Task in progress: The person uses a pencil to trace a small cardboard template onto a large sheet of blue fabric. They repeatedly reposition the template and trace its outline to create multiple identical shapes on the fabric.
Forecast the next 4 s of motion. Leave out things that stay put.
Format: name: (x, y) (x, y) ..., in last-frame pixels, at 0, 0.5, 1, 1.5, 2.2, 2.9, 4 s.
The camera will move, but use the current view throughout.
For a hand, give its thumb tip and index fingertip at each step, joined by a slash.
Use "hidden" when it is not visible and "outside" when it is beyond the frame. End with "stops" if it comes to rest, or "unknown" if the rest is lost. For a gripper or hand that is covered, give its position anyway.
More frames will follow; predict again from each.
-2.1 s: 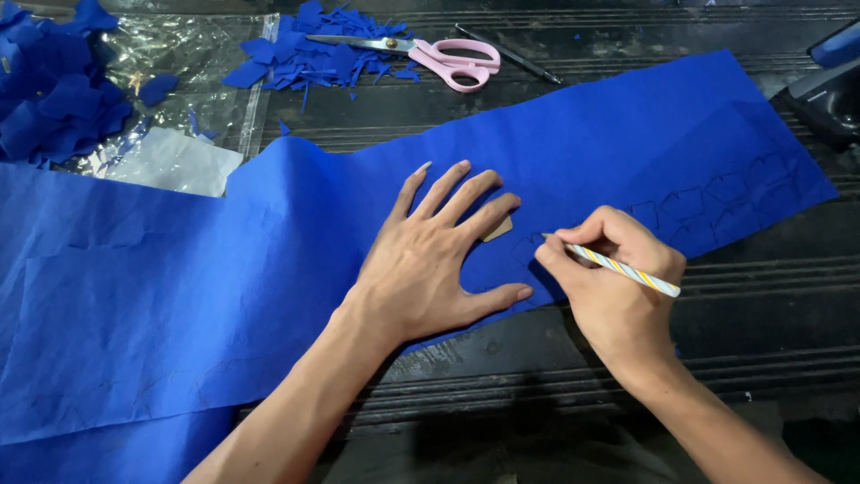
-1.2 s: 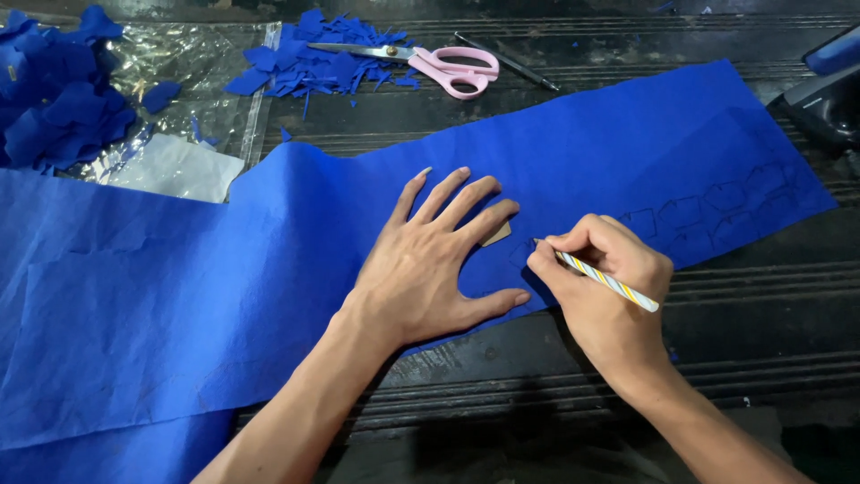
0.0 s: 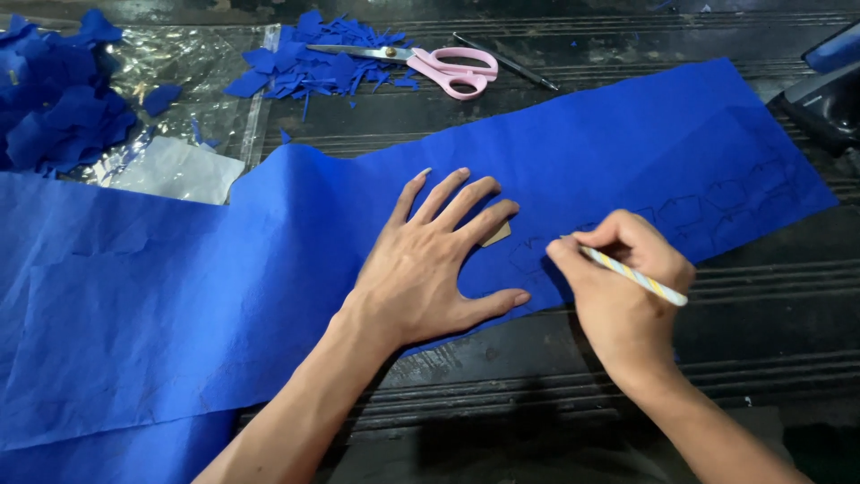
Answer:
yellow and white striped pencil: (623, 270) (625, 189) (599, 192) (607, 196) (611, 189) (616, 189) (558, 200)
long sheet of blue fabric: (376, 241) (398, 219) (410, 220) stops
left hand: (528, 298)/(516, 207) (501, 298)/(521, 208) stops
right hand: (564, 236)/(580, 252) (561, 229)/(569, 219) (548, 237)/(550, 231) (552, 239)/(562, 234) (559, 240)/(580, 229) (546, 222)/(561, 213) (514, 249)/(518, 242)

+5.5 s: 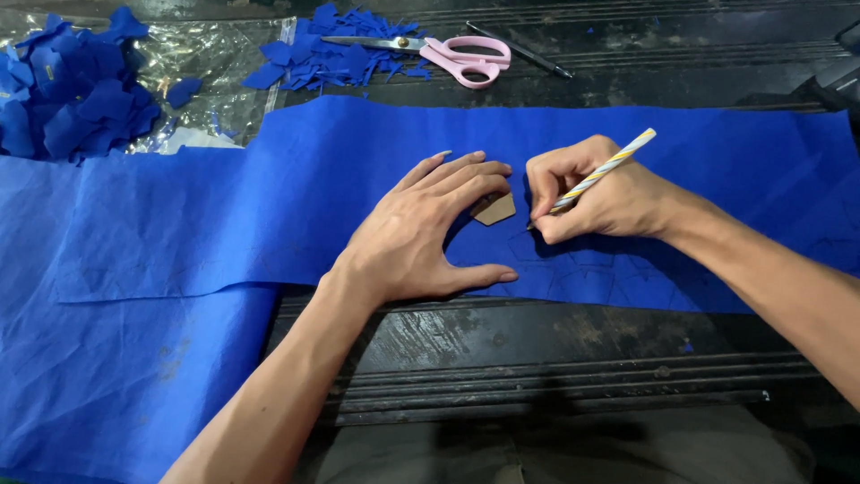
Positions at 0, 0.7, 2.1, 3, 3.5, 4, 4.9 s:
yellow and white striped pencil: (591, 179) (592, 181) (584, 207) (586, 209) (585, 207) (588, 211) (591, 217)
right hand: (542, 229)/(558, 216) (538, 227)/(552, 220) (517, 243)/(534, 233) (517, 242)/(540, 237) (519, 245)/(537, 237) (521, 247)/(548, 240) (529, 260)/(559, 249)

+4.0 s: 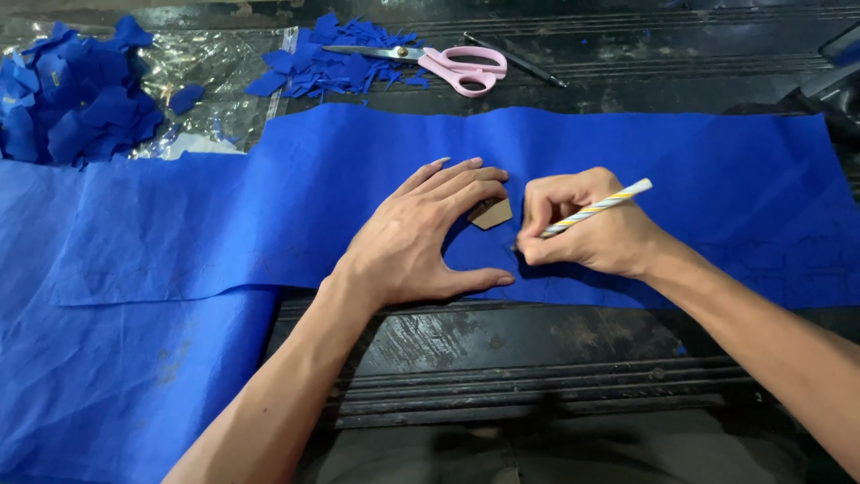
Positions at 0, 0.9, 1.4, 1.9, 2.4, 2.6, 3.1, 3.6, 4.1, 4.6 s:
yellow and white striped pencil: (582, 215) (584, 222) (580, 214) (684, 160) (656, 212) (603, 256) (574, 275) (583, 268) (642, 194) (596, 209)
small cardboard template: (490, 212) (491, 213) (492, 213) (494, 210) (501, 204) (500, 204) (493, 212) (489, 217) (492, 230) (493, 236)
left hand: (512, 284)/(507, 192) (512, 284)/(508, 192) (512, 284)/(507, 187) (520, 280)/(510, 186) (496, 231)/(500, 202) (498, 231)/(500, 201) (498, 228)/(489, 218) (486, 229)/(489, 213) (491, 240)/(490, 234) (481, 227)/(487, 217)
right hand: (517, 251)/(543, 244) (525, 263)/(553, 252) (518, 251)/(536, 245) (610, 138)/(620, 136) (586, 179)/(580, 179) (530, 213)/(525, 204) (524, 232)/(507, 229) (527, 225)/(513, 218) (568, 182)/(581, 170) (548, 200)/(525, 182)

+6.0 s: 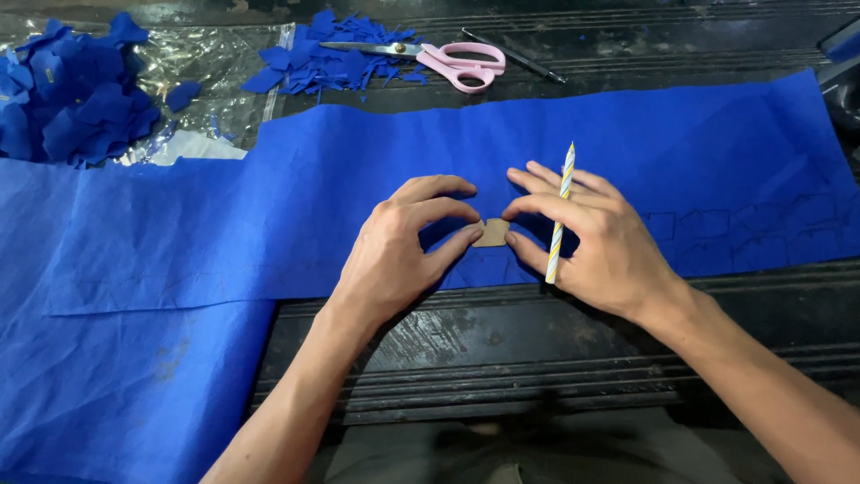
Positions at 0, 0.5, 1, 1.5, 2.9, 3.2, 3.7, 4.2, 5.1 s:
yellow and white striped pencil: (562, 212) (555, 214) (577, 205) (568, 211) (566, 212) (566, 212) (607, 191) (582, 240) (563, 250)
left hand: (479, 229)/(480, 223) (479, 229)/(478, 226) (478, 232)/(480, 225) (479, 235)/(481, 227) (481, 233)/(480, 226) (481, 231)/(484, 230) (497, 238)/(497, 226) (496, 242)/(496, 220) (490, 236)/(491, 218)
right hand: (508, 239)/(508, 221) (516, 222)/(506, 216) (515, 222)/(511, 212) (505, 238)/(508, 220) (505, 236)/(506, 223) (505, 235)/(505, 224) (600, 167)/(581, 136) (523, 255)/(524, 245) (498, 250)/(521, 255)

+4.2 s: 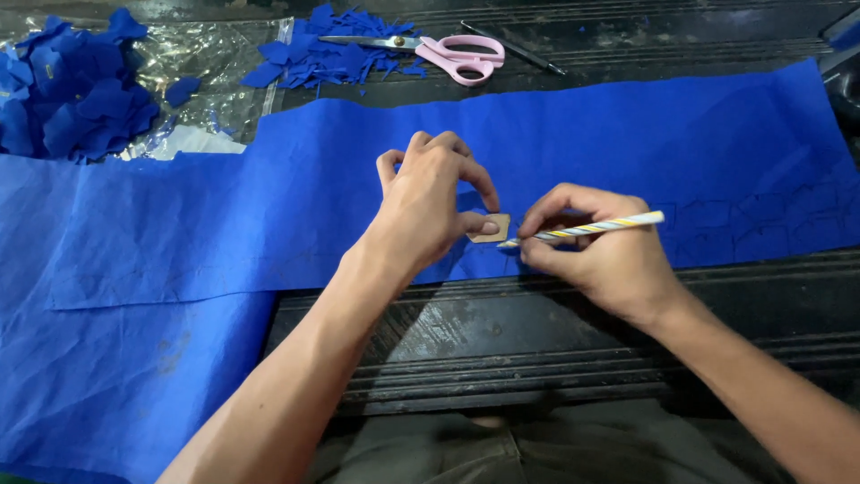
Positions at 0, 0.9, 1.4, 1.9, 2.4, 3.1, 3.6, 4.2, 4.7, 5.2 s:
yellow and white striped pencil: (582, 230) (563, 240) (550, 237) (575, 234) (568, 237) (573, 235) (562, 236) (575, 234) stops
right hand: (523, 246)/(524, 235) (498, 241)/(521, 246) (487, 243)/(511, 241) (505, 239)/(533, 241) (496, 242)/(525, 242) (505, 240)/(535, 243) (494, 246)/(521, 245) (505, 241)/(532, 242) stops

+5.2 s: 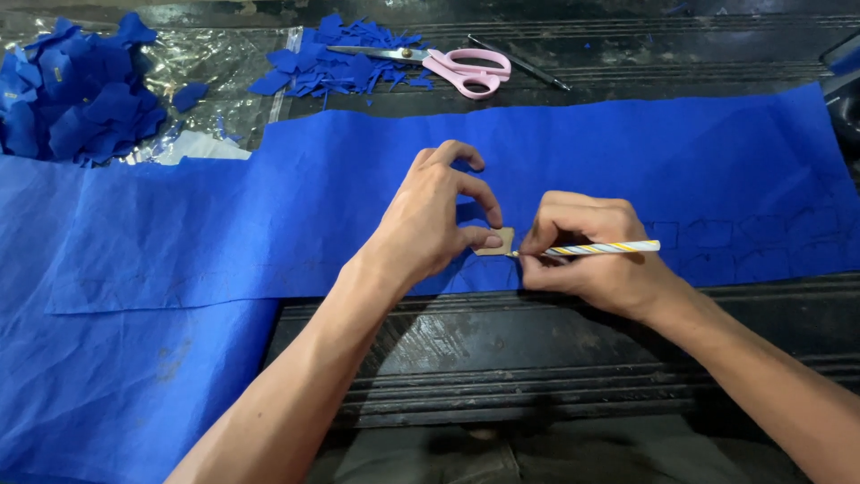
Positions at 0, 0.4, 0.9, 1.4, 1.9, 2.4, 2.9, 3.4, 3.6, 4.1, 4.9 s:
yellow and white striped pencil: (585, 250) (599, 226) (595, 196) (578, 197) (576, 206) (575, 204) (580, 196) (581, 194) (583, 192) (580, 193) (587, 205)
right hand: (510, 257)/(537, 258) (529, 243)/(536, 229) (526, 236)/(531, 213) (526, 237)/(530, 217) (524, 247)/(526, 230) (523, 244)/(525, 230) (525, 235)/(530, 219) (524, 229)/(529, 214) (528, 225)/(530, 211) (525, 227)/(527, 213) (529, 233)/(530, 221)

